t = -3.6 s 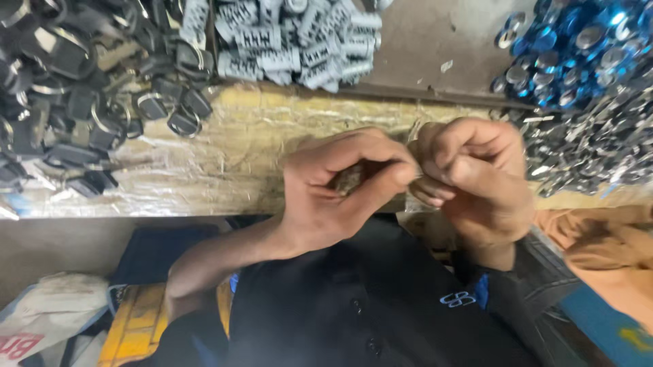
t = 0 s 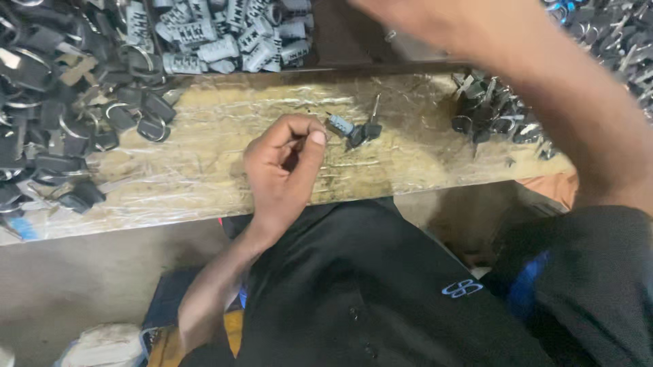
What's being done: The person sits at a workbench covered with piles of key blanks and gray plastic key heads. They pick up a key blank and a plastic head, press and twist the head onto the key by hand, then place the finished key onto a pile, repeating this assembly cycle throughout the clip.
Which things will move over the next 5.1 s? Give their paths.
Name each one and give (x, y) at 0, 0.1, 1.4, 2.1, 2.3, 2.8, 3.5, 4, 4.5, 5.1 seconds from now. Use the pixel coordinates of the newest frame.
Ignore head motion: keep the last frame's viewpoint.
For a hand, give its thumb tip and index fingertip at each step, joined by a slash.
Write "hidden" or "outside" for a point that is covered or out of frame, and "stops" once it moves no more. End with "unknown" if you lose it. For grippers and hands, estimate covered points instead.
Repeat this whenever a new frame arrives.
gray lock cylinder: hidden hidden hidden (407, 145) (399, 157) (387, 161) (353, 154) (335, 143) (347, 148) (362, 199)
left hand: (325, 134)/(327, 137) (327, 137)/(330, 139) (343, 148)/(349, 143) (354, 144)/(367, 146) (371, 152)/(383, 163) (373, 156)/(373, 165) (353, 152)/(348, 142) (333, 147)/(332, 143) (343, 150)/(342, 142) (362, 187)/(367, 184)

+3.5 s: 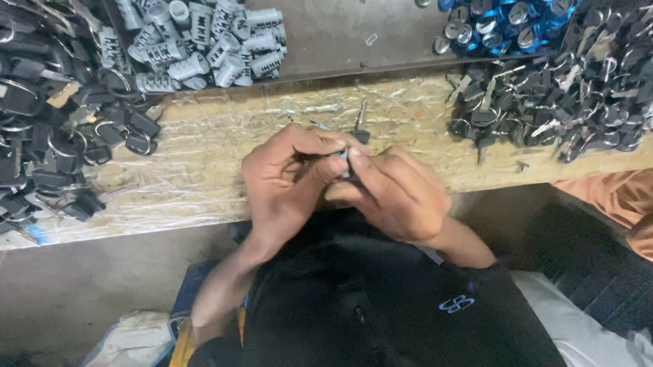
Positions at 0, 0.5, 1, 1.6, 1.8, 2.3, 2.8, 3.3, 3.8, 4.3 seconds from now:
black keys on a ring with a gray lock cylinder: (359, 133) (359, 133) (359, 133) (359, 133) (359, 133) (359, 133) (370, 156) (325, 176) (348, 187) (336, 157)
gray lock cylinder: (344, 161) (328, 149) (341, 154) (356, 205) (352, 233) (335, 177) (309, 153) (301, 162) (330, 178) (339, 156)
blue metal cap: hidden hidden hidden (368, 195) (366, 225) (346, 173) (319, 151) (312, 161) (338, 176) (346, 155)
left hand: (343, 159)/(337, 149) (327, 153)/(325, 149) (336, 156)/(335, 148) (356, 193)/(359, 191) (356, 220)/(356, 209) (349, 166)/(352, 153) (323, 156)/(324, 141) (322, 169)/(321, 148) (332, 175)/(335, 161) (344, 161)/(352, 152)
right hand: (356, 167)/(363, 147) outside outside (373, 196)/(370, 180) (359, 230)/(362, 208) (359, 185)/(367, 162) (391, 168)/(398, 160) (378, 172)/(350, 156) (378, 173)/(356, 146) (382, 159)/(366, 130)

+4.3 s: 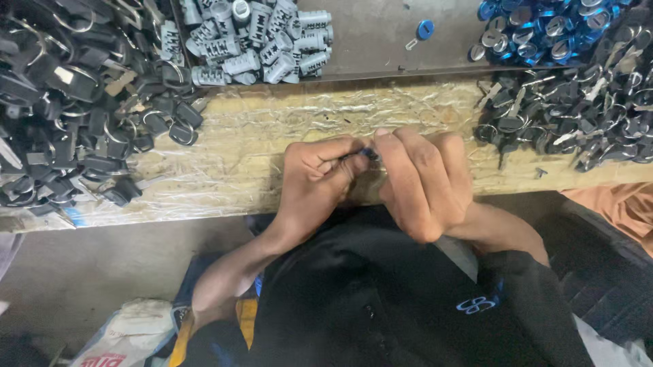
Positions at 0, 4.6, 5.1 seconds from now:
left hand: (366, 160)/(373, 151) (349, 125)/(346, 131) (351, 124)/(346, 129)

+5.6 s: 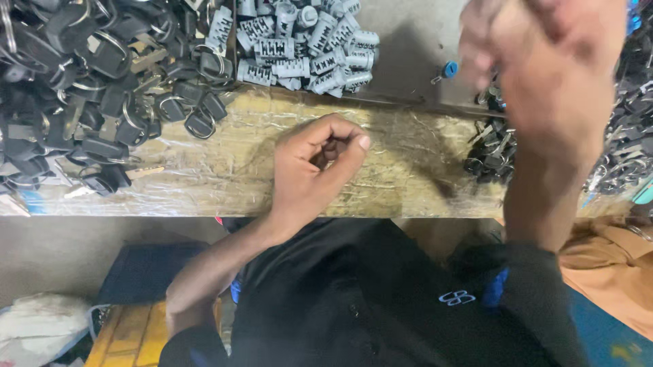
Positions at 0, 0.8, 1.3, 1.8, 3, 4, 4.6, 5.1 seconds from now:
gray lock cylinder: hidden hidden hidden hidden hidden hidden (390, 97) (462, 32)
left hand: (370, 141)/(366, 145) (384, 171)/(379, 172) (351, 149)/(348, 152) (350, 150)/(350, 152) (364, 165)/(374, 163) (311, 144)/(313, 150) (324, 144)/(328, 149) (330, 139)/(334, 146)
right hand: (462, 57)/(459, 61) (398, 150)/(407, 149) unknown

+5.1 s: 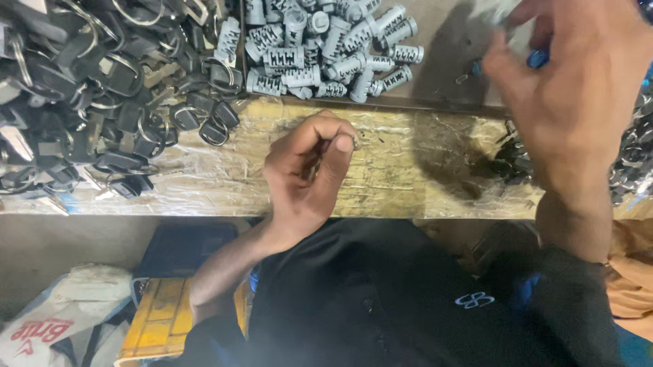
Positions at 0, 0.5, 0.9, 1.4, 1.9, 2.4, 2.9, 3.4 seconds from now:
blue metal cap: (477, 68) (477, 68) (477, 68) (477, 68) (477, 68) (446, 147) (418, 216) (430, 210)
gray lock cylinder: (500, 16) (427, 172) (418, 171) (417, 175) (383, 153) (387, 153) (385, 222) (401, 206)
left hand: (348, 138)/(353, 145) (408, 169)/(417, 186) (403, 169)/(404, 172) (419, 167)/(410, 168) (387, 157)/(382, 147) (383, 154)/(379, 150) (399, 212)/(396, 204) (432, 196)/(441, 189)
right hand: (485, 42)/(503, 17) (430, 177)/(445, 165) (415, 176)/(434, 166) (412, 184)/(432, 174) (466, 108)/(470, 92) (498, 62)/(490, 45) (392, 220)/(405, 207) (395, 213)/(404, 206)

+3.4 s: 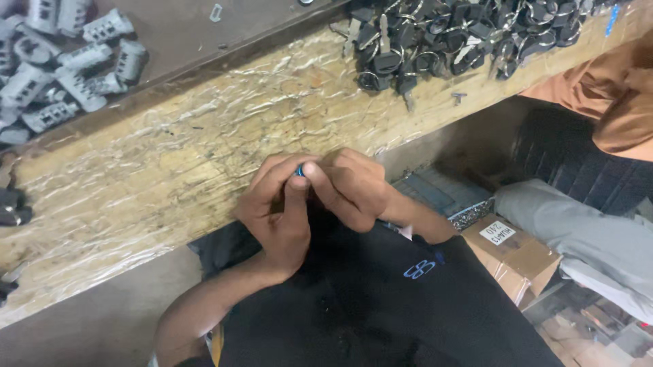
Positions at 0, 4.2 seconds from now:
blue metal cap: (301, 170) (236, 117)
gray lock cylinder: (300, 175) (218, 119)
left hand: (308, 153)/(315, 139) (209, 125)/(210, 122)
right hand: (315, 182)/(316, 171) outside

